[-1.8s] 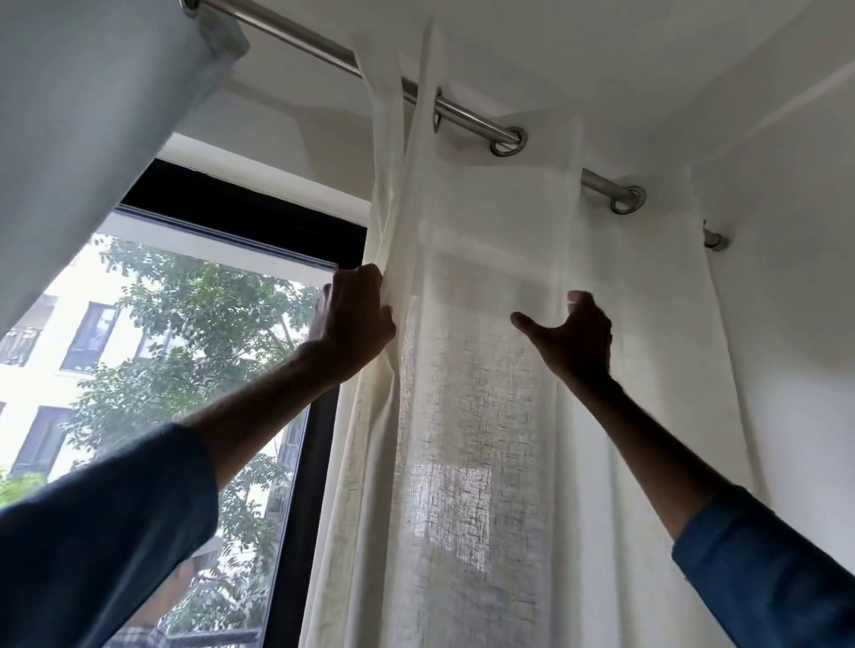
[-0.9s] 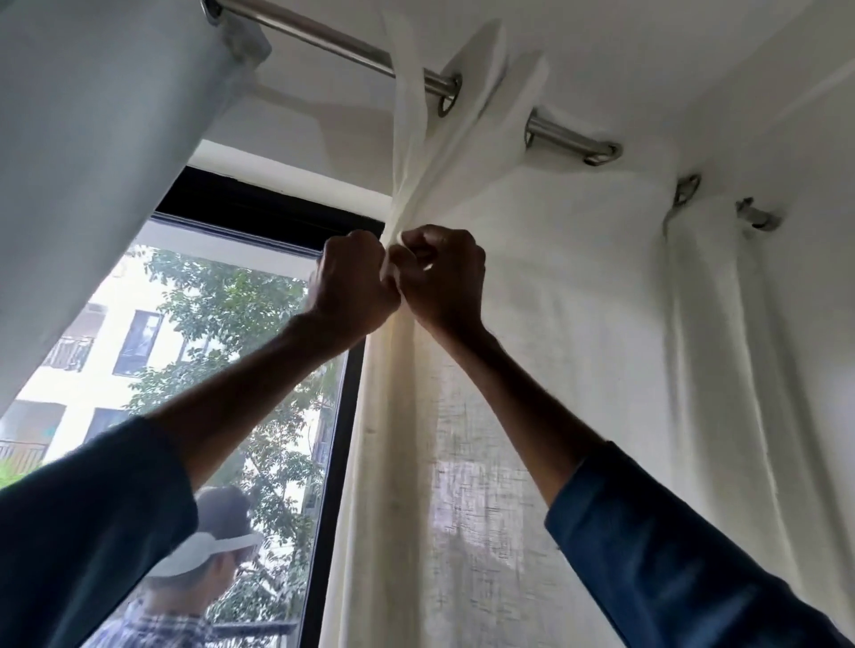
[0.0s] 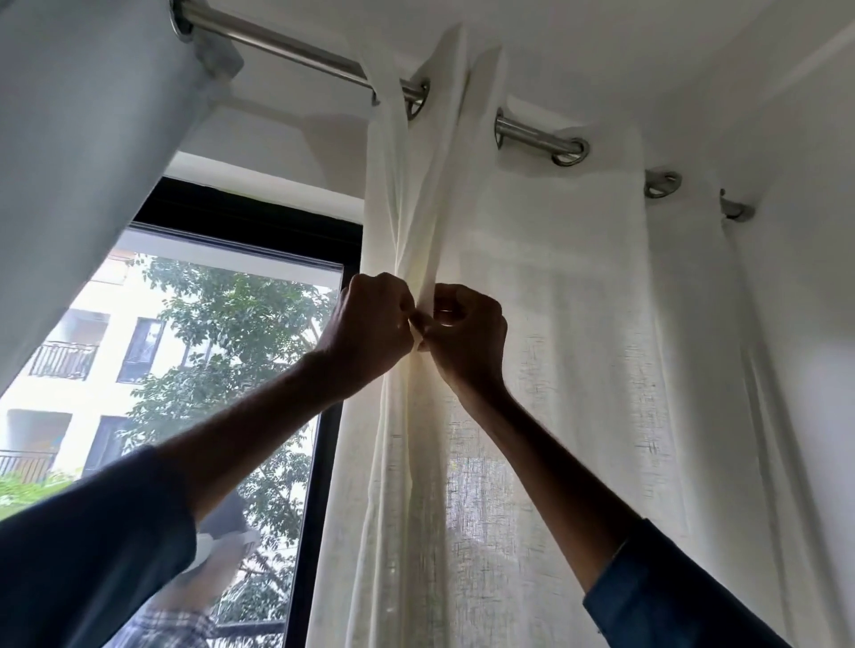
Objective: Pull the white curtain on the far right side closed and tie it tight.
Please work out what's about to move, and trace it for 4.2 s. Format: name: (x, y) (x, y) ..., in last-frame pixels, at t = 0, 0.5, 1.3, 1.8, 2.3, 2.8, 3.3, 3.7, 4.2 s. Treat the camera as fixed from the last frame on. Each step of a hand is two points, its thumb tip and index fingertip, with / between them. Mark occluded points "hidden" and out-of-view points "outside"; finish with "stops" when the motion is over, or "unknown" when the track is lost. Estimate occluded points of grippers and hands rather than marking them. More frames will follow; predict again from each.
white curtain: (514, 361) (519, 359) (511, 357) (479, 361) (497, 365) (500, 371) (498, 380) (497, 382) (501, 388)
left hand: (403, 312)/(409, 314) (407, 295)/(392, 306) (423, 312)/(413, 316) (435, 303)/(423, 309) (452, 309)/(450, 306) (427, 322)/(444, 320) (438, 347)/(454, 341) (472, 306)/(440, 351) (457, 338)/(445, 345)
right hand: (411, 306)/(420, 303) (416, 340)/(402, 334) (572, 301)/(574, 316) (468, 300)/(484, 315) (466, 350)/(471, 368) (479, 350)/(500, 363) (472, 351)/(495, 374) (458, 356)/(461, 374) (555, 334)/(577, 324)

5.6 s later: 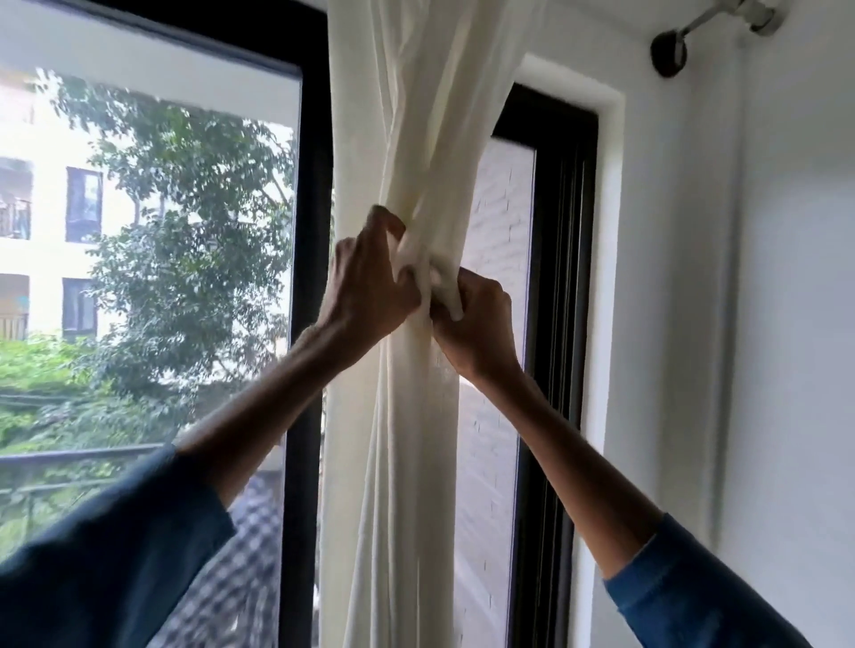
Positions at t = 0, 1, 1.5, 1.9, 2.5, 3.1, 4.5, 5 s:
white curtain: (407, 314) (409, 557) (408, 615) outside outside outside outside outside
left hand: (408, 269)/(396, 237) (437, 636)/(419, 639) outside outside outside outside outside outside
right hand: (430, 292)/(446, 316) (392, 646)/(383, 621) outside outside outside outside outside outside

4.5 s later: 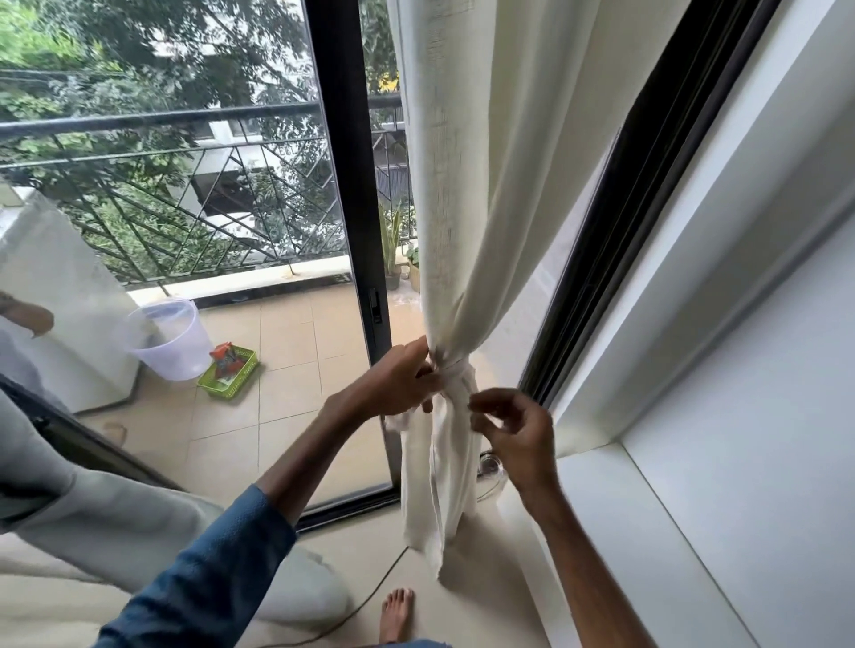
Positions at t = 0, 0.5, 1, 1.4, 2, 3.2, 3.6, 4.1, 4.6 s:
white curtain: (474, 274) (476, 290) (498, 292) (481, 288) (485, 279) (509, 281) (486, 284) (486, 279) (488, 277)
white fabric tieback strip: (441, 374) (404, 410) (454, 414) (499, 385) (455, 379) (469, 375) (450, 375) (449, 369) (463, 357)
left hand: (444, 377)/(445, 367) (389, 402)/(392, 406) (423, 390)/(433, 391) (463, 372)/(465, 375) (439, 354)/(444, 376) (475, 378)/(471, 377) (448, 384)/(451, 374) (449, 366)/(445, 367) (454, 350)/(449, 385)
right hand: (469, 421)/(476, 396) (426, 429)/(425, 422) (432, 421)/(431, 411) (478, 392)/(467, 380) (454, 405)/(456, 393) (474, 370)/(485, 371) (455, 385)/(458, 389) (451, 377)/(453, 379) (479, 360)/(468, 343)

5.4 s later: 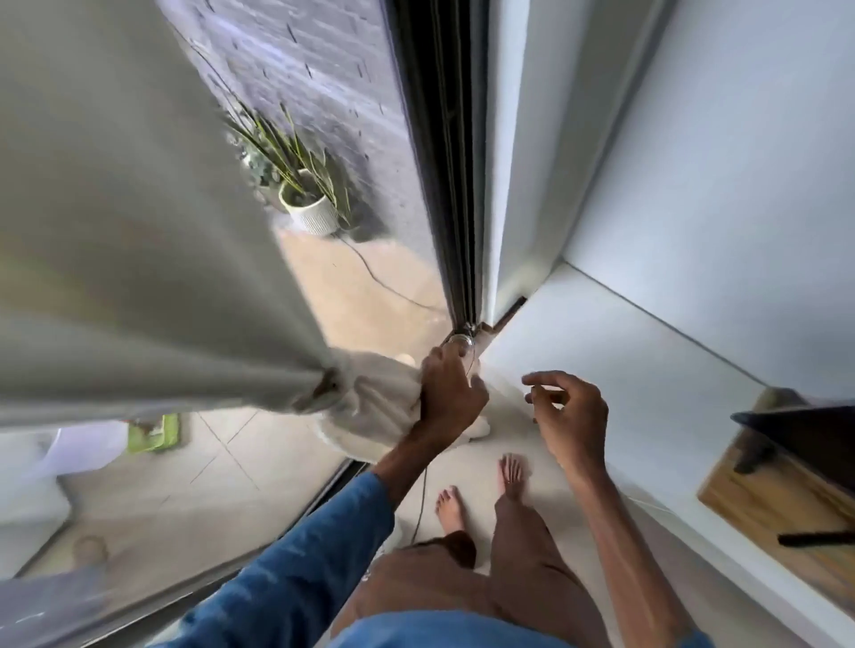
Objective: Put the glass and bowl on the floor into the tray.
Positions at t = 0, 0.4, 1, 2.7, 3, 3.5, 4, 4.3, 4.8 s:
white curtain: (227, 327) (265, 430) (308, 429) (312, 431) (277, 443) (435, 382) stops
small clear glass: hidden (444, 347) (444, 347) (425, 363) (443, 360) (556, 496) outside outside outside
clear glass dish: (461, 345) (461, 345) (461, 345) (452, 365) (492, 363) (647, 541) outside outside outside
left hand: (474, 383)/(463, 362) (445, 360)/(425, 353) (431, 383)/(420, 377) (419, 388)/(430, 396) (433, 390)/(445, 400) (527, 477)/(531, 502) outside outside outside
right hand: (544, 394)/(524, 384) (512, 359)/(500, 357) (459, 390)/(456, 386) (452, 386)/(450, 389) (492, 391)/(487, 397) (631, 544)/(616, 556) outside outside outside

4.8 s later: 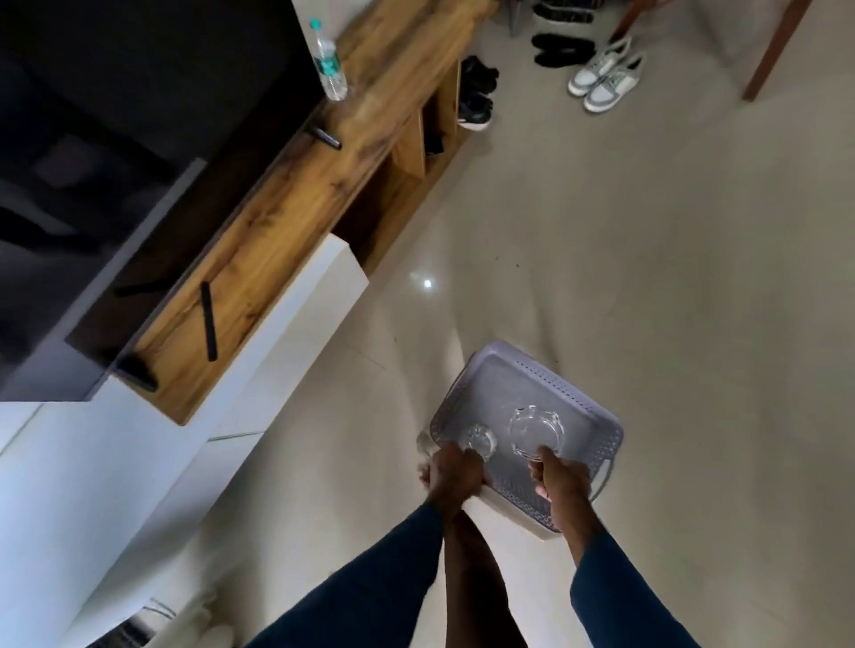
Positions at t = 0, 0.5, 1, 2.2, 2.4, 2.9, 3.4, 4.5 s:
white curtain: (187, 628) (187, 628) (187, 628) (187, 628) (187, 628) (187, 628) outside outside
small clear glass: (477, 442) (470, 424) (474, 399) (468, 413) stops
clear glass dish: (536, 433) (506, 399) (502, 377) stops
left hand: (478, 459)/(477, 473) (476, 442)/(486, 450) (472, 411)/(480, 423) (182, 631)/(198, 630) outside outside outside outside
right hand: (536, 452)/(531, 465) (513, 412)/(511, 423) (506, 392)/(506, 402) (191, 596)/(188, 604) outside outside outside outside

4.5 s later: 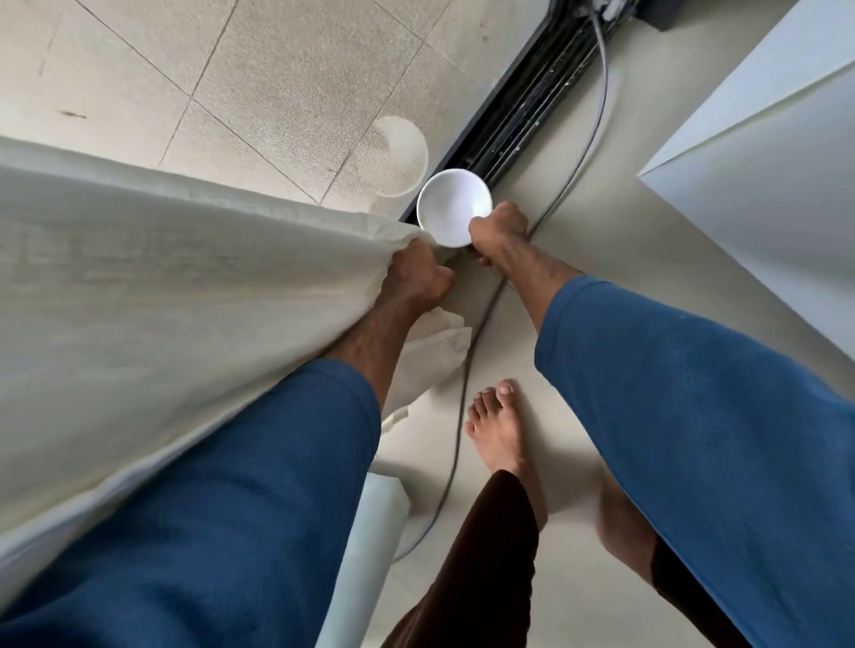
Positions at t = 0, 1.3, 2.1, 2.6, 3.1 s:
white curtain: (167, 321) (383, 109) stops
small white bowl: (454, 207) hidden hidden hidden outside

